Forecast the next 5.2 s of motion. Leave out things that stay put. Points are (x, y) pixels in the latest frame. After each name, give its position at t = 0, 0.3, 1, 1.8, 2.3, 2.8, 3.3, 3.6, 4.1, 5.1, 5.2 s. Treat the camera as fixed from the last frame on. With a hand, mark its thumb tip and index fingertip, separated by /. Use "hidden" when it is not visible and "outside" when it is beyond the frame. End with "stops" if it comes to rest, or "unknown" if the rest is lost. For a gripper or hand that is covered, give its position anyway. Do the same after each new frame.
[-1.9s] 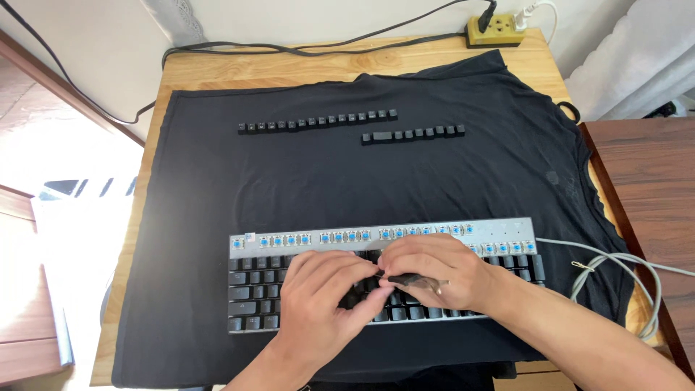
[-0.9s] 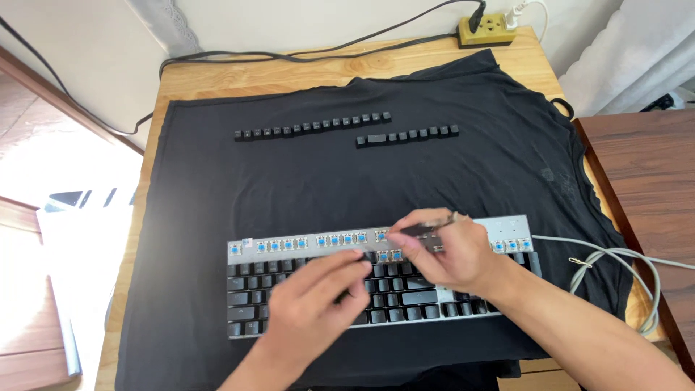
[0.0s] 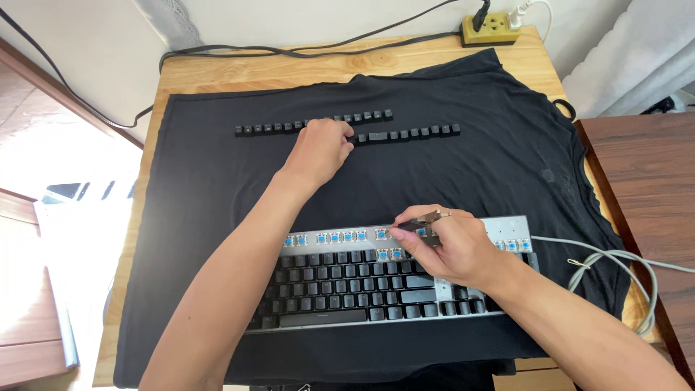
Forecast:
keycap puller with black handle: (416, 224) (415, 221) (392, 229) (376, 261) (382, 251) (375, 266) (379, 263) (393, 271) (391, 272) (391, 245) (393, 243)
small black keycap: (370, 255) (370, 255) (370, 255) hidden hidden hidden hidden (360, 271) (357, 274) (364, 264) (356, 267)
left hand: (345, 146)/(348, 134) (346, 146)/(349, 133) (351, 277)/(345, 250) (363, 296)/(349, 254) (361, 293)/(351, 253) (359, 274)/(355, 250) (356, 275)/(353, 249) (367, 271)/(357, 259) (369, 277)/(354, 275) (358, 270)/(361, 265) (357, 270)/(357, 265)
right hand: (401, 229)/(407, 226) (397, 228)/(406, 228) (379, 245)/(371, 236) (372, 265)/(362, 258) (376, 261)/(367, 254) (368, 261)/(365, 262) (376, 262)/(367, 261) (370, 275)/(366, 266) (366, 280)/(366, 265) (372, 256)/(369, 248) (372, 255)/(369, 241)

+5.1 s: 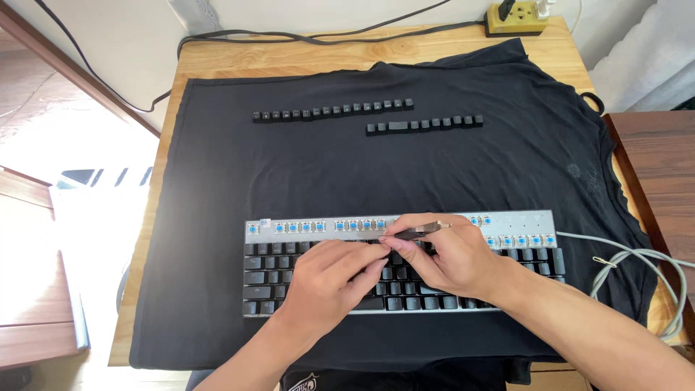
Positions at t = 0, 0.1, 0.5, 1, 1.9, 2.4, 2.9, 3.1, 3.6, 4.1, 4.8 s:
keycap puller with black handle: (416, 231) (417, 230) (423, 227) (421, 233) (436, 196) (401, 209) (387, 247) (383, 252) (382, 255) (412, 242) (404, 248)
small black keycap: (388, 250) (378, 253) (351, 139) (360, 130) stops
left hand: (379, 256)/(384, 251) (378, 257)/(379, 251) (347, 146)/(347, 132) (351, 138)/(354, 123) (379, 246)/(382, 235) (384, 285)/(375, 246) (378, 287)/(363, 248) (373, 283)/(358, 248) (369, 278)/(358, 244) (367, 277)/(356, 245) (378, 253)/(367, 242)
right hand: (396, 242)/(392, 234) (395, 241)/(392, 227) (405, 231)/(405, 227) (403, 236)/(400, 230) (420, 211)/(411, 199) (386, 224)/(381, 221) (379, 255)/(373, 247) (375, 258)/(369, 251) (376, 251)/(370, 250) (389, 242)/(381, 239) (382, 256)/(378, 242)

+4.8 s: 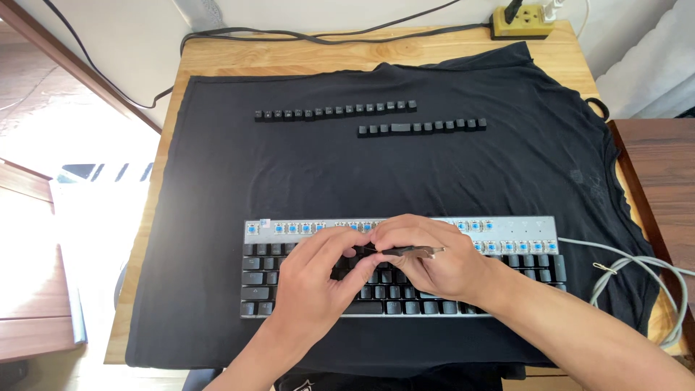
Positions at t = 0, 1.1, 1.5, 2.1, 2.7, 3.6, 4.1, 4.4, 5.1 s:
keycap puller with black handle: (404, 251) (413, 221) (406, 220) (404, 218) (375, 207) (376, 224) (361, 254) (362, 264) (382, 250)
small black keycap: (366, 250) (345, 169) (352, 130) stops
small black keycap: (362, 248) (362, 248) (362, 248) (362, 248) hidden hidden hidden hidden (346, 251)
left hand: (378, 255)/(367, 244) (340, 172)/(342, 158) (347, 131)/(350, 121) (347, 136)/(346, 119) (371, 280)/(361, 236) (356, 283)/(344, 243) (351, 269)/(346, 241) (346, 265)/(345, 243) (351, 268)/(344, 243)
right hand: (381, 258)/(378, 244) (392, 221)/(389, 219) (390, 221)/(388, 216) (391, 222)/(386, 214) (363, 224)/(363, 221) (364, 239)/(359, 232) (354, 264)/(350, 250) (362, 249)/(357, 254) (363, 252)/(357, 249)

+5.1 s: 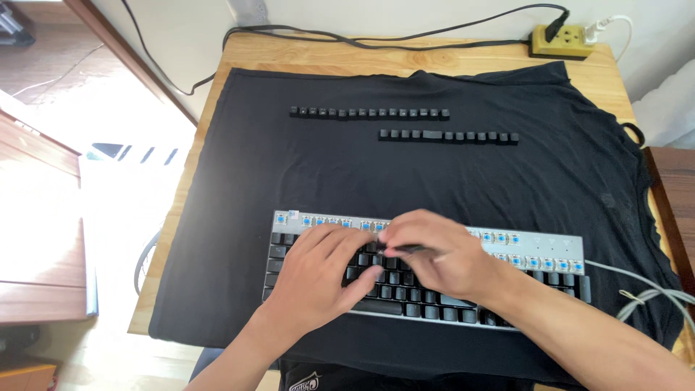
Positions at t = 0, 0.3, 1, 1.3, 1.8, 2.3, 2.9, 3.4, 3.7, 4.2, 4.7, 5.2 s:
keycap puller with black handle: (410, 250) (404, 261) (406, 247) (406, 244) (411, 238) (404, 239) (393, 243) (392, 240) (446, 214) (409, 190) (393, 209) (387, 224)
small black keycap: (377, 247) (373, 251) (375, 247) (377, 244) (358, 181) (373, 134) stops
left hand: (377, 265)/(373, 240) (386, 257)/(375, 243) (386, 257)/(376, 240) (384, 255)/(383, 235) (359, 189)/(356, 175) (369, 134)/(364, 126) (372, 138)/(373, 125) (372, 139)/(376, 115) (375, 179)/(380, 166) (393, 284)/(388, 243) (360, 265)/(359, 237) (353, 262)/(347, 237)
right hand: (391, 250)/(386, 246) (385, 262)/(384, 253) (389, 253)/(389, 244) (396, 244)/(388, 236) (397, 237)/(392, 232) (390, 240)/(385, 234) (388, 244)/(376, 236) (390, 241)/(378, 236) (412, 222)/(407, 211) (393, 209)/(397, 197) (379, 224)/(377, 217) (374, 237)/(372, 227)

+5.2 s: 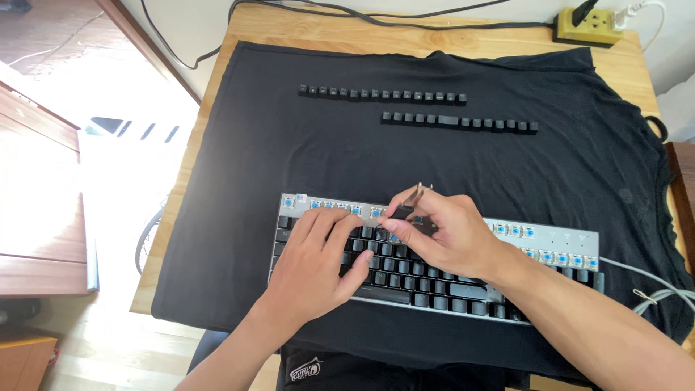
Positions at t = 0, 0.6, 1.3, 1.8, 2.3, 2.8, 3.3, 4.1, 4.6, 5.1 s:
keycap puller with black handle: (403, 212) (383, 239) (388, 235) (389, 239) (394, 244) (401, 231) (409, 203) (396, 212) (395, 213) (407, 193)
small black keycap: (367, 231) (367, 231) hidden hidden (370, 238) (368, 241) (356, 209) (378, 115) stops
left hand: (366, 249)/(361, 223) (370, 251)/(364, 223) (368, 252)/(371, 224) (380, 249)/(381, 230) (377, 243)/(379, 227) (390, 251)/(380, 231) (362, 221)/(366, 193) (370, 118)/(371, 108) (373, 121)/(375, 109) (360, 165)/(359, 146)
right hand: (389, 225)/(387, 213) (377, 243)/(374, 237) (382, 237)/(379, 233) (383, 240)/(382, 237) (380, 239)/(373, 237) (380, 234)/(381, 231) (391, 210)/(394, 202) (383, 218)/(391, 215) (382, 218)/(390, 214) (395, 208)/(391, 203)

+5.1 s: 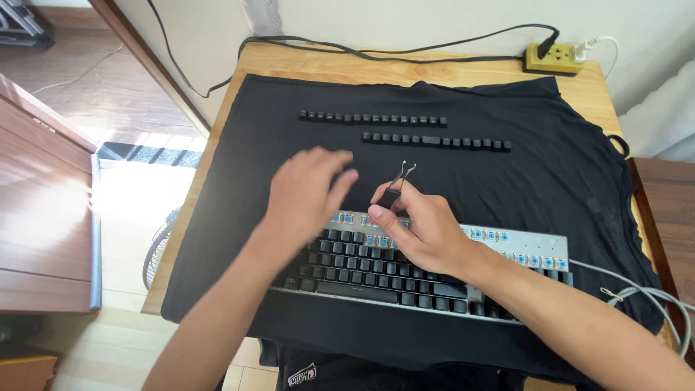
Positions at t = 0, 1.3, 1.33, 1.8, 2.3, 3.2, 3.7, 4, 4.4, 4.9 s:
keycap puller with black handle: (389, 198) (359, 230) (360, 229) (357, 232) (359, 241) (371, 234) (375, 223) (383, 212) (382, 211) (377, 212)
small black keycap: (346, 236) (346, 236) (346, 236) (346, 236) (346, 236) (346, 236) (353, 232) (343, 219) (348, 146) (358, 135)
left hand: (349, 176)/(348, 160) (344, 258)/(347, 229) (344, 258)/(347, 229) (342, 257)/(337, 227) (325, 247)/(337, 229) (357, 242)/(353, 226) (351, 244)/(345, 222) (340, 228)/(345, 210) (343, 157)/(346, 140) (351, 138)/(354, 128)
right hand: (379, 210)/(376, 207) (352, 242)/(349, 234) (352, 242)/(349, 234) (350, 244)/(350, 236) (350, 240)/(351, 238) (353, 232)/(347, 232) (358, 220)/(355, 221) (366, 210)/(366, 210) (365, 210)/(365, 213) (362, 215)/(361, 211)

